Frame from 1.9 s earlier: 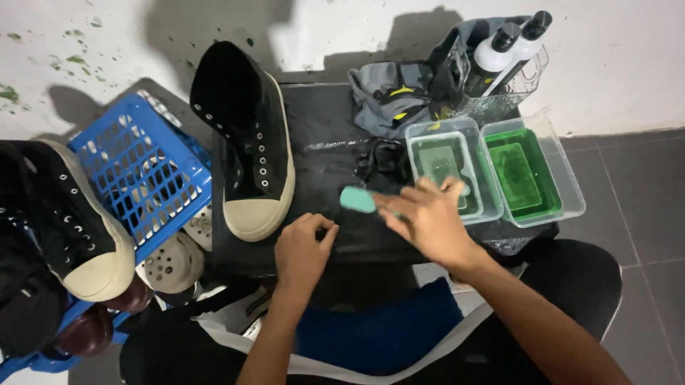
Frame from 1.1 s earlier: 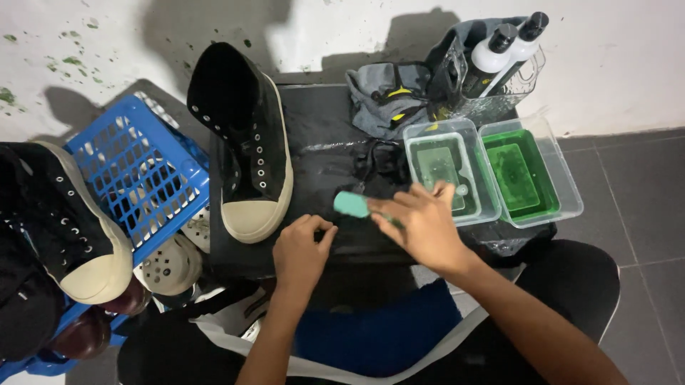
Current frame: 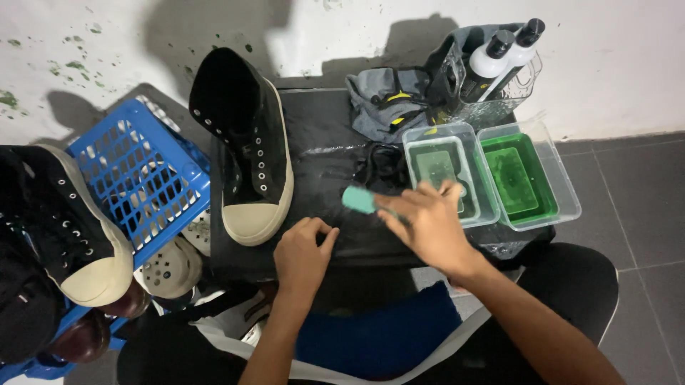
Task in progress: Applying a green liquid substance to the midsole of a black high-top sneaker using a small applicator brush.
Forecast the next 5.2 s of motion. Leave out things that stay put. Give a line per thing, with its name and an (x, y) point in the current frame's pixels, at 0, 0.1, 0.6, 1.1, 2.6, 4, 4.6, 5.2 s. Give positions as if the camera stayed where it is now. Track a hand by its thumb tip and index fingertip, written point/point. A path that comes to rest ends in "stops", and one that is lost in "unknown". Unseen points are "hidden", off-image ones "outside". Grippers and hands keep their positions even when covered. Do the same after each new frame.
small mint-green brush: (375, 205) (362, 224) (370, 215) (377, 201) (370, 218) (386, 195) (439, 170) (427, 173)
left hand: (334, 231)/(328, 237) (334, 231)/(330, 236) (340, 226)/(338, 230) (340, 228)/(334, 233) (336, 232)/(334, 233) (335, 223)/(333, 222) stops
right hand: (380, 213)/(377, 207) (365, 228)/(367, 225) (376, 220)/(375, 217) (382, 207)/(390, 208) (376, 223)/(372, 221) (388, 200)/(393, 201) (441, 185)/(440, 171) (437, 193)/(433, 179)

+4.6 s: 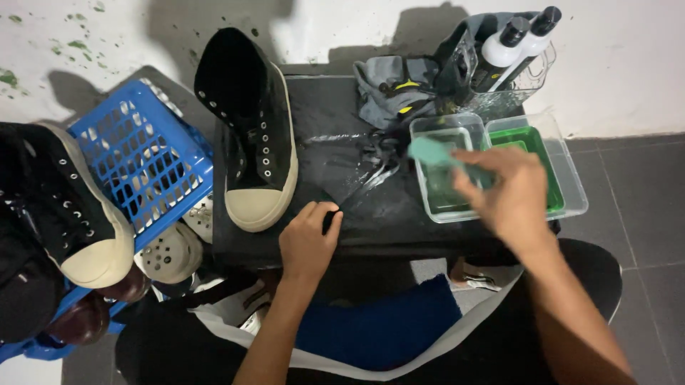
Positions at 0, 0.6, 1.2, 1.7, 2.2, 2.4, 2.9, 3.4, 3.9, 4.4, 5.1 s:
small mint-green brush: (447, 159) (435, 162) (375, 202) (387, 190) (395, 186) (388, 187) (371, 188) (363, 191) (371, 182) (378, 175) (373, 180)
left hand: (341, 214)/(336, 211) (340, 208)/(334, 208) (331, 202)/(328, 200) (331, 204)/(332, 193) (332, 210)/(331, 202) (332, 210)/(329, 203) (328, 218)/(336, 203) (337, 225)/(340, 204) (338, 230)/(339, 206) stops
right hand: (448, 175)/(449, 161) (445, 182)/(441, 168) (387, 211)/(379, 203) (396, 198)/(386, 188) (405, 196)/(397, 187) (404, 195)/(391, 184) (382, 200)/(379, 194) (373, 204)/(367, 194) (386, 196)/(378, 188) (384, 189)/(384, 182) (379, 189)/(384, 190)

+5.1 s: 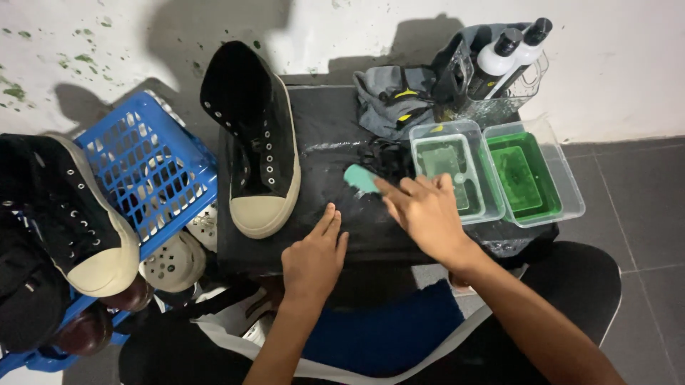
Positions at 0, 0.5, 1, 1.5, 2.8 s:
small mint-green brush: (375, 186) (377, 200) (371, 206) (383, 184) (368, 199)
left hand: (345, 236)/(337, 215) (346, 238)/(339, 214) (347, 239)/(338, 215) (348, 241)/(338, 215) (318, 225)/(331, 216)
right hand: (381, 195)/(386, 195) (389, 213)/(397, 219) (379, 218)/(389, 224) (387, 198)/(387, 191) (380, 210)/(382, 208)

